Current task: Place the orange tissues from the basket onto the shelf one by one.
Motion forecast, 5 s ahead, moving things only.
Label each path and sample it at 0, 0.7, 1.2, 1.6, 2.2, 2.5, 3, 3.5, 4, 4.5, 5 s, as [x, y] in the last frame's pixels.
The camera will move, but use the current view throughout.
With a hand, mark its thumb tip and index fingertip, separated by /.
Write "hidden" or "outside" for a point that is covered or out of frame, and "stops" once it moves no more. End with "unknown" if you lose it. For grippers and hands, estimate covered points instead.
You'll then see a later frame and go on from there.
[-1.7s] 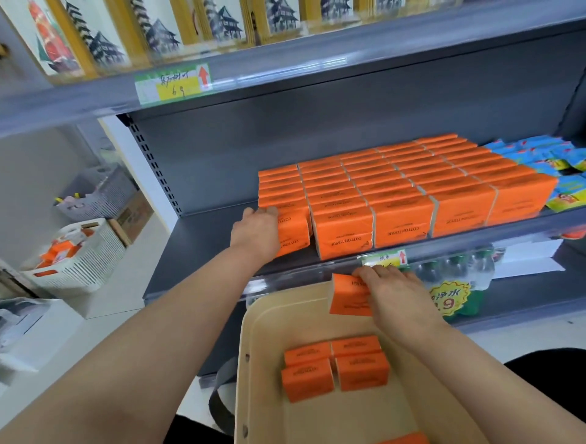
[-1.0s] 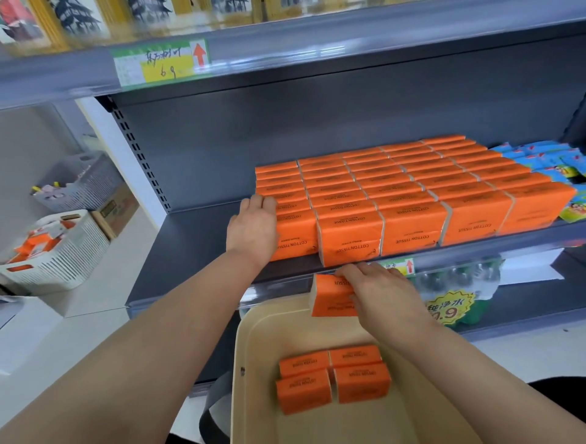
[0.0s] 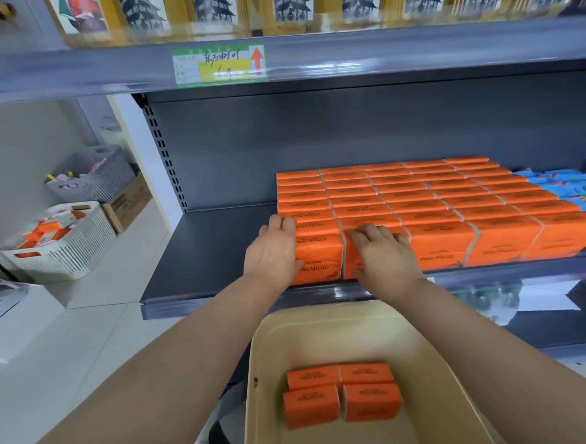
orange tissue pack: [311, 406] [311, 406] [321, 404] [319, 403] [320, 403] [325, 405] [327, 414] [330, 347] [263, 254] [241, 226] [253, 203]
orange tissue pack: [372, 401] [372, 401] [371, 404] [365, 403] [366, 422] outside [369, 435] [380, 367] [330, 236] [300, 187] [309, 175]
left hand: [301, 260]/[291, 224] [325, 281]/[319, 254] [317, 421]/[322, 408] [310, 414]/[318, 398] [313, 413]/[321, 395] [310, 410]/[317, 393] [313, 408]/[316, 397] [321, 356]/[319, 333] [243, 258]/[240, 240] [225, 220]/[223, 208] [233, 199]/[240, 185]
right hand: [358, 264]/[347, 229] [370, 302]/[355, 277] [398, 419]/[381, 401] [388, 409]/[366, 385] [388, 417]/[374, 405] [389, 434]/[368, 417] [391, 428]/[371, 410] [411, 380]/[386, 346] [367, 244]/[341, 209] [326, 184]/[307, 159] [330, 166]/[310, 145]

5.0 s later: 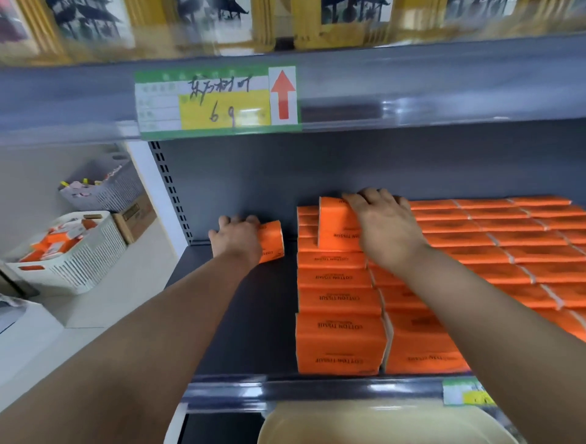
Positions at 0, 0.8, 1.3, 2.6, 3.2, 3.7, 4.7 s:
orange tissue pack: [267, 242] [275, 226] [271, 212] stops
orange tissue pack: [342, 223] [317, 211] [261, 238] [272, 239] stops
left hand: [243, 242]/[253, 222] [247, 223]/[256, 200] [246, 242]/[245, 219] [277, 297]/[280, 271] outside outside outside
right hand: [371, 215]/[345, 184] [338, 204]/[314, 173] [270, 237]/[255, 218] [340, 327]/[338, 303] outside outside outside

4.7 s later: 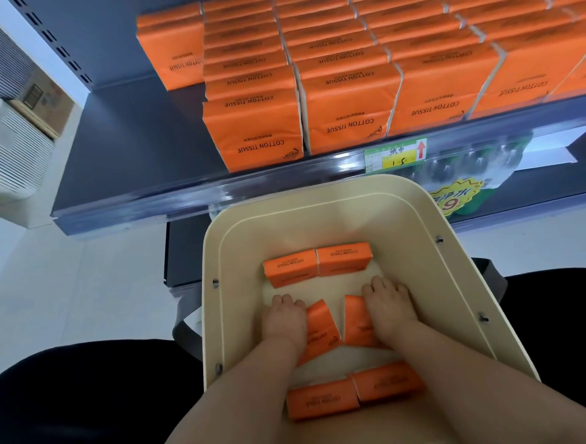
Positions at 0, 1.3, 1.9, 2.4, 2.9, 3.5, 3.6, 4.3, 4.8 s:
orange tissue pack: [317, 330] [228, 162] [185, 138] [168, 111] [190, 56] [170, 40] stops
orange tissue pack: [363, 321] [320, 138] [245, 18] [230, 10] outside [121, 4] [122, 45] [186, 78] [189, 78]
left hand: [298, 332]/[296, 304] [207, 159]/[186, 116] [168, 133]/[147, 114] [125, 107]/[133, 81] [150, 51]/[157, 23] [93, 44]/outside [98, 58]/[66, 1] [147, 76]/[140, 51] [151, 79]/[136, 55]
right hand: [373, 311]/[365, 288] [347, 149]/[336, 90] [287, 22]/outside outside outside outside [137, 33]/outside [202, 35]/[211, 10] [207, 40]/[214, 23]

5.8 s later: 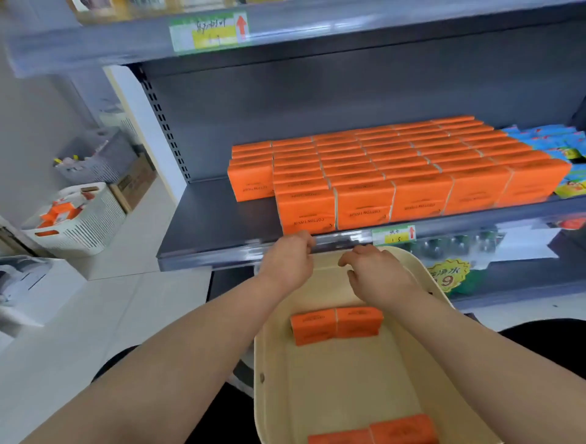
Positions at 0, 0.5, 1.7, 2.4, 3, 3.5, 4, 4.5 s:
orange tissue pack: [340, 438] [340, 438] [339, 399] [316, 249] [246, 200] [249, 183] [249, 182] [253, 175]
orange tissue pack: [403, 430] [403, 430] [384, 409] [361, 250] [306, 158] [307, 159] [284, 150] [237, 198]
left hand: [306, 256]/[313, 246] [343, 439]/[335, 411] [322, 397]/[323, 379] [291, 252]/[296, 229] [222, 194]/[227, 180] [227, 183]/[239, 167] [223, 172]/[226, 153] [226, 201]/[212, 174]
right hand: [351, 266]/[337, 256] [385, 405]/[378, 379] [391, 393]/[379, 384] [391, 255]/[365, 220] [336, 155]/[313, 130] [335, 156]/[309, 127] [304, 144]/[285, 118] [252, 189]/[234, 173]

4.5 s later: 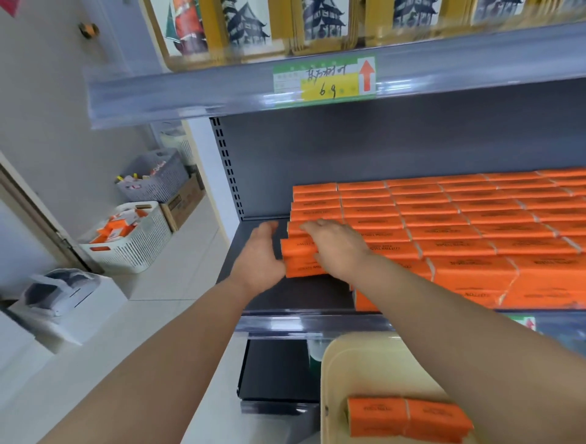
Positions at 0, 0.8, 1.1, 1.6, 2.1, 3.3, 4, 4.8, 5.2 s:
orange tissue pack: [303, 256] [323, 255] [332, 258] [319, 251] stops
orange tissue pack: [377, 417] [377, 417] [377, 417] [377, 417] [387, 416] [395, 428] [381, 341] [322, 271] [324, 269]
orange tissue pack: [438, 422] [438, 422] [438, 422] [438, 422] [427, 422] outside [443, 387] [407, 322] [394, 326]
left hand: [290, 259]/[276, 225] [300, 261]/[290, 232] [317, 259]/[314, 225] [404, 374]/[422, 352] [379, 423]/[377, 406] [381, 421]/[379, 405] [360, 355]/[361, 326] [298, 275]/[305, 249] [294, 270]/[303, 237]
right hand: [322, 249]/[302, 227] [361, 245]/[356, 233] [387, 273]/[376, 262] [455, 379]/[431, 368] [462, 427]/[439, 403] outside [480, 402]/[452, 359] [429, 324]/[414, 287] [413, 326]/[396, 289]

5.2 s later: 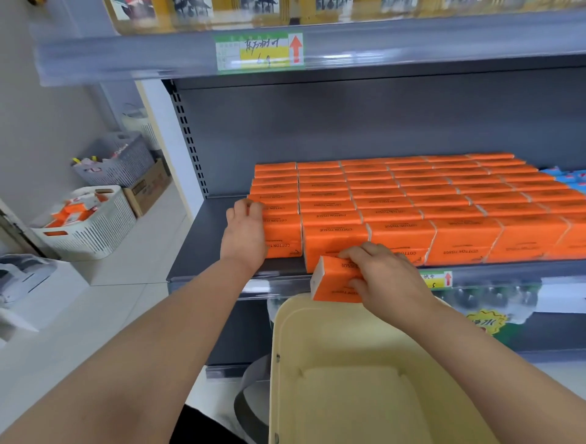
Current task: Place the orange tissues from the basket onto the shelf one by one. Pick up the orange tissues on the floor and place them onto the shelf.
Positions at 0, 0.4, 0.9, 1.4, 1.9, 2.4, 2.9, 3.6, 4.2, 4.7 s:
orange tissue pack: [280, 236] [275, 231] [269, 224] stops
orange tissue pack: [336, 279] [252, 238] [262, 251] [273, 254] stops
beige plastic basket: [366, 380] [366, 380] [366, 380] [366, 380] [387, 434] outside outside outside outside hidden
left hand: [250, 235]/[259, 206] [197, 243]/[201, 203] [238, 258]/[240, 238] [270, 294]/[271, 283] [285, 355]/[274, 315] [318, 390]/[308, 329] [492, 417]/[461, 343] [351, 368]/[357, 394] [157, 390]/[159, 382] [39, 409]/[64, 380]
right hand: [348, 274]/[335, 245] [259, 234]/[249, 204] [270, 252]/[258, 223] [384, 326]/[365, 305] [477, 418]/[456, 376] outside/[562, 440] outside outside/[460, 429] [202, 391]/[204, 364] [171, 397]/[158, 381]

